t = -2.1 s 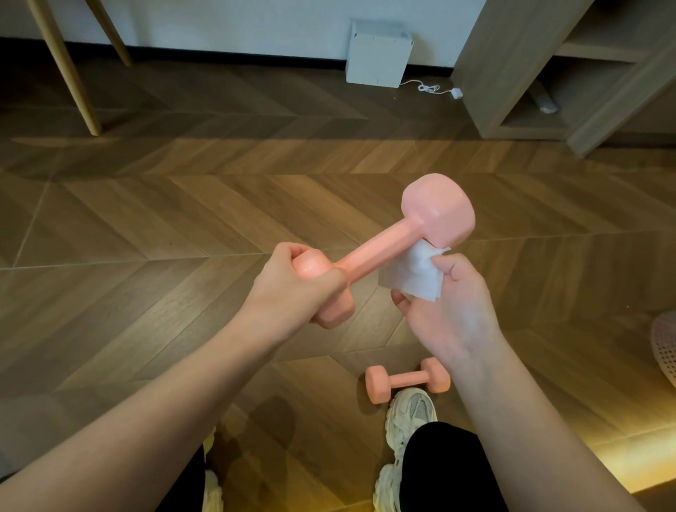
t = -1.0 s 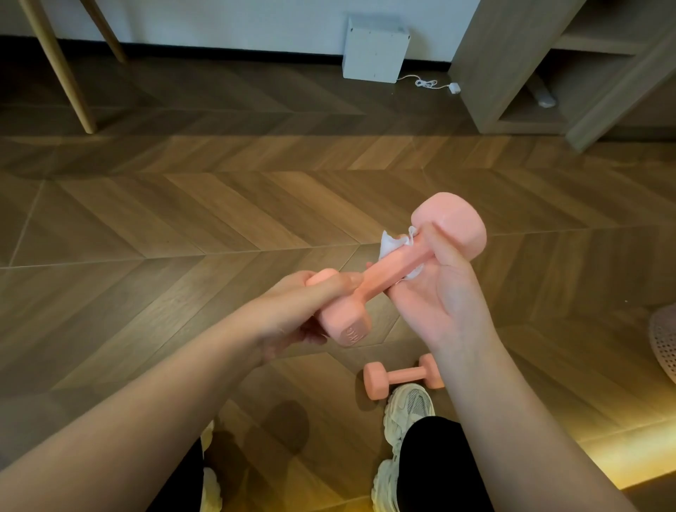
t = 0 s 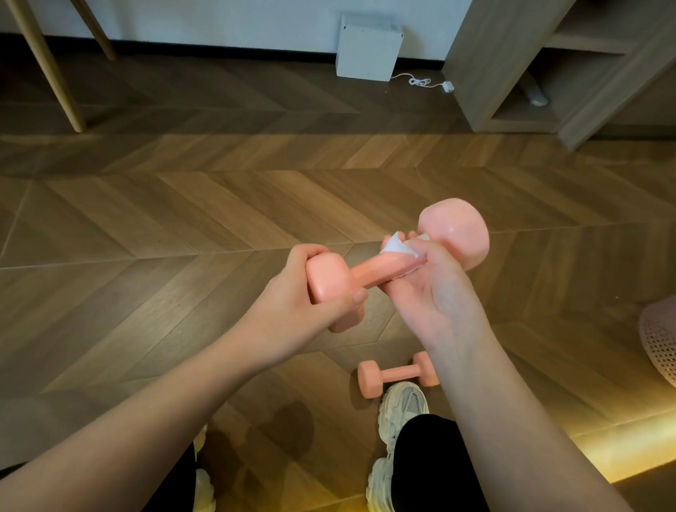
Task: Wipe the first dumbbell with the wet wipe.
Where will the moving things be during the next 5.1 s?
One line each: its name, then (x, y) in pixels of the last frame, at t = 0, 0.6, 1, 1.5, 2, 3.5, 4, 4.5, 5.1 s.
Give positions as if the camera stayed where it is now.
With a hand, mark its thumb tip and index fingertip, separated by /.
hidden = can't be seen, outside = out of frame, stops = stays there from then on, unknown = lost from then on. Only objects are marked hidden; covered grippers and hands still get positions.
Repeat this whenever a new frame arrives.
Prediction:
pink dumbbell: (389, 265) (402, 259) (395, 269) (396, 278) (386, 268) (407, 250) (391, 238) (386, 238) (390, 258)
white wet wipe: (398, 246) (415, 237) (411, 251) (397, 255) (400, 255) (428, 225) (388, 235) (374, 237) (381, 258)
left hand: (369, 293)/(333, 250) (353, 267)/(357, 287) (360, 288)/(337, 254) (368, 302)/(339, 255) (358, 296)/(329, 239) (359, 274)/(352, 275) (358, 287)/(324, 225) (331, 250)/(352, 271) (352, 282)/(326, 242)
right hand: (394, 245)/(410, 230) (426, 220)/(419, 216) (423, 240)/(404, 245) (406, 240)/(390, 261) (394, 261)/(386, 254) (445, 222)/(424, 215) (393, 240)/(386, 231) (374, 245)/(365, 240) (379, 245)/(366, 252)

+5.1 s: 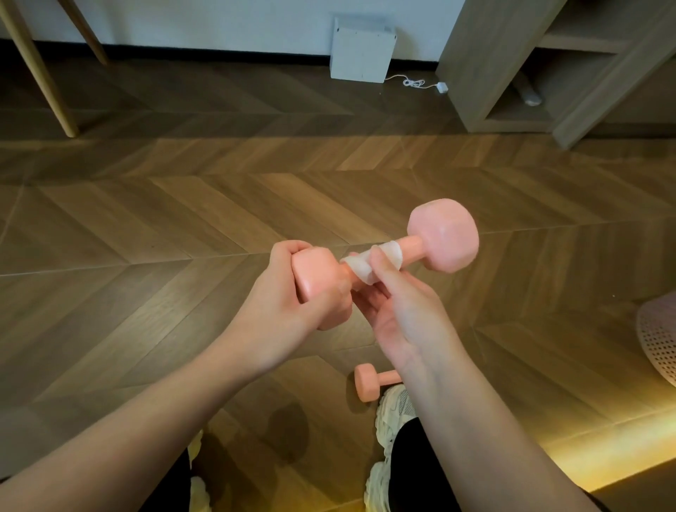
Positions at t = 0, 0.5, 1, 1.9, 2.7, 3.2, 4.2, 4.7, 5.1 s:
pink dumbbell: (380, 262) (380, 239) (394, 244) (383, 237) (394, 233) (391, 235) (380, 232) (392, 221) (388, 223)
white wet wipe: (372, 262) (372, 240) (414, 224) (398, 219) (403, 217) (401, 221) (384, 224) (366, 232) (366, 230)
left hand: (341, 287)/(316, 246) (313, 233)/(371, 284) (333, 242)/(354, 268) (303, 223)/(357, 282) (313, 223)/(383, 300) (348, 248)/(350, 252) (342, 269)/(329, 251) (322, 226)/(358, 284) (342, 262)/(338, 243)
right hand: (369, 248)/(357, 255) (381, 236)/(367, 228) (428, 221)/(418, 208) (412, 216)/(401, 200) (422, 214)/(398, 205) (417, 220)/(402, 209) (392, 224)/(379, 214) (359, 244)/(360, 234) (367, 238)/(358, 227)

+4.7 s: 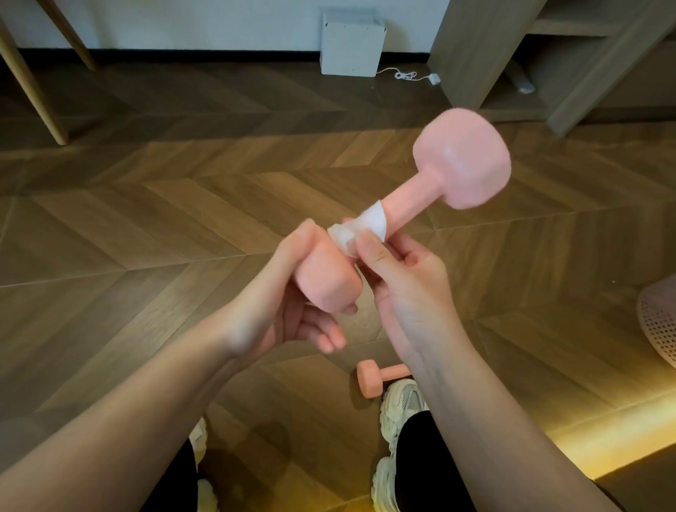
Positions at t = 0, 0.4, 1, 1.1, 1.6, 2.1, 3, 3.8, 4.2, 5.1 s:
pink dumbbell: (386, 216) (382, 218) (368, 219) (371, 217) (397, 215) (393, 213) (377, 204) (399, 216) (395, 213) (396, 205)
white wet wipe: (359, 228) (359, 227) (343, 231) (348, 230) (370, 229) (360, 234) (353, 216) (355, 228) (356, 225) (360, 224)
left hand: (314, 225)/(354, 281) (335, 260)/(333, 241) (347, 269)/(299, 230) (354, 271)/(300, 224) (371, 281)/(315, 220) (330, 237)/(350, 242) (324, 227)/(332, 231) (323, 232)/(326, 211) (334, 241)/(322, 208) (321, 209)/(354, 250)
right hand: (353, 241)/(353, 230) (360, 234)/(351, 223) (333, 249)/(334, 227) (339, 248)/(337, 221) (348, 231)/(357, 211) (340, 239)/(353, 211) (327, 223)/(340, 205) (336, 234)/(354, 194) (338, 231)/(356, 197) (348, 232)/(362, 208)

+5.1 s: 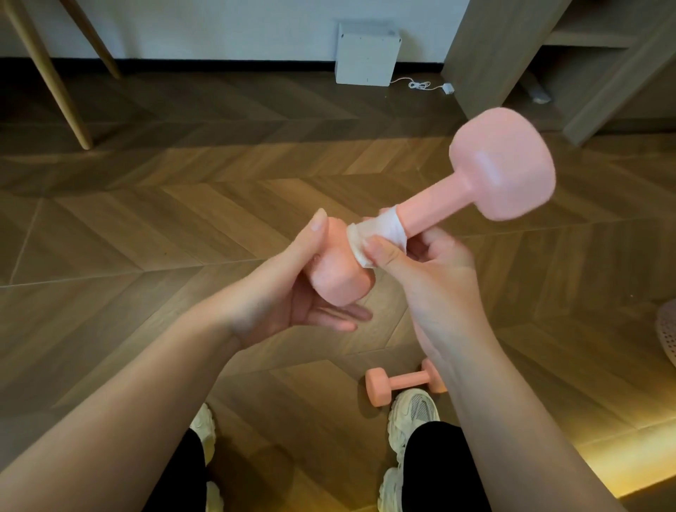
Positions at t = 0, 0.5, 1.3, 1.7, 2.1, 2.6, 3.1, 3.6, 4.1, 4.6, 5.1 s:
pink dumbbell: (412, 216) (413, 216) (406, 218) (411, 246) (401, 251) (403, 235) (379, 216) (394, 232) (389, 231) (382, 226) (392, 228)
white wet wipe: (376, 234) (374, 234) (370, 235) (383, 244) (379, 249) (379, 227) (369, 219) (424, 215) (379, 230) (363, 240) (400, 219)
left hand: (339, 219)/(368, 259) (362, 282)/(340, 215) (333, 228)/(365, 261) (368, 290)/(343, 216) (362, 299)/(344, 216) (340, 248)/(366, 256) (322, 232)/(321, 230) (337, 243)/(340, 245) (307, 225)/(363, 266) (303, 233)/(357, 281) (311, 235)/(371, 278)
right hand: (364, 242)/(379, 219) (365, 238)/(379, 216) (356, 249)/(365, 230) (365, 257)/(372, 248) (360, 256)/(367, 251) (368, 241)/(378, 229) (382, 222)/(364, 222) (410, 212)/(407, 212) (365, 239)/(375, 231) (345, 251)/(348, 231) (394, 217)/(391, 207)

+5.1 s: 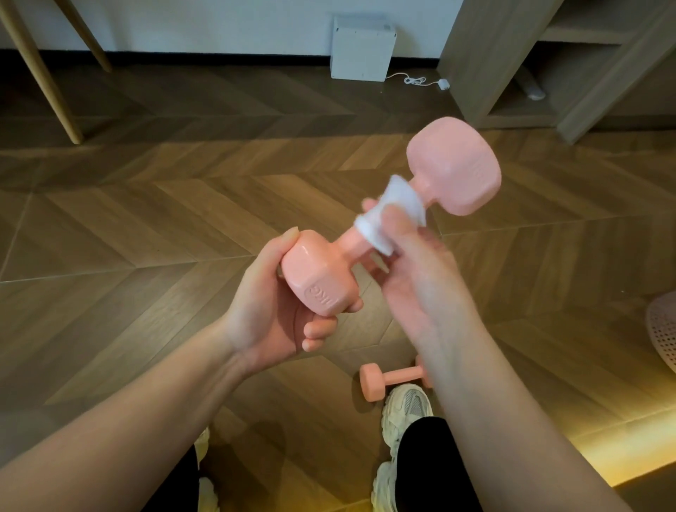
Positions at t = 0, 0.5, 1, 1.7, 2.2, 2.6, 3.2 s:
pink dumbbell: (382, 222) (369, 236) (376, 232) (371, 218) (368, 235) (372, 249) (340, 235)
white wet wipe: (391, 213) (377, 229) (406, 210) (354, 234) (362, 238) (399, 227) (381, 256)
left hand: (301, 229)/(362, 272) (279, 223)/(337, 274) (312, 238)/(350, 271) (304, 230)/(352, 264) (307, 238)/(346, 269) (316, 248)/(328, 262) (291, 243)/(295, 249)
right hand: (384, 211)/(382, 201) (367, 233)/(363, 221) (396, 211)/(391, 198) (332, 239)/(342, 223) (347, 236)/(351, 232) (401, 222)/(392, 223) (372, 281)/(379, 274)

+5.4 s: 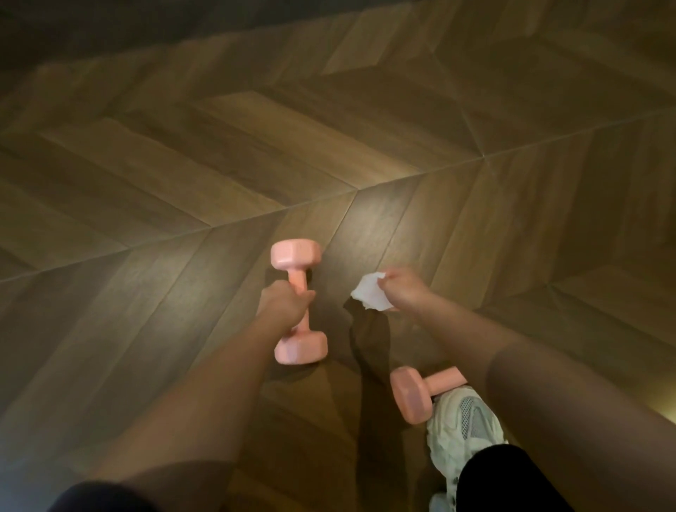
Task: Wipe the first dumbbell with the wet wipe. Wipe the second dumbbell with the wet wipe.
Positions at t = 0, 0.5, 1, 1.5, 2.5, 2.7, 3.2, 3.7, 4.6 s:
pink dumbbell: (444, 381) (444, 381) (458, 378) (447, 374) hidden hidden hidden hidden hidden
white wet wipe: (371, 291) (381, 299) (484, 334) (485, 325) hidden hidden hidden hidden hidden
left hand: (309, 290)/(295, 295) (313, 287)/(298, 294) (435, 382)/(426, 348) (452, 379)/(444, 367) unknown
right hand: (384, 280)/(379, 282) (395, 287)/(388, 294) (499, 328)/(487, 339) (504, 321)/(488, 326) unknown

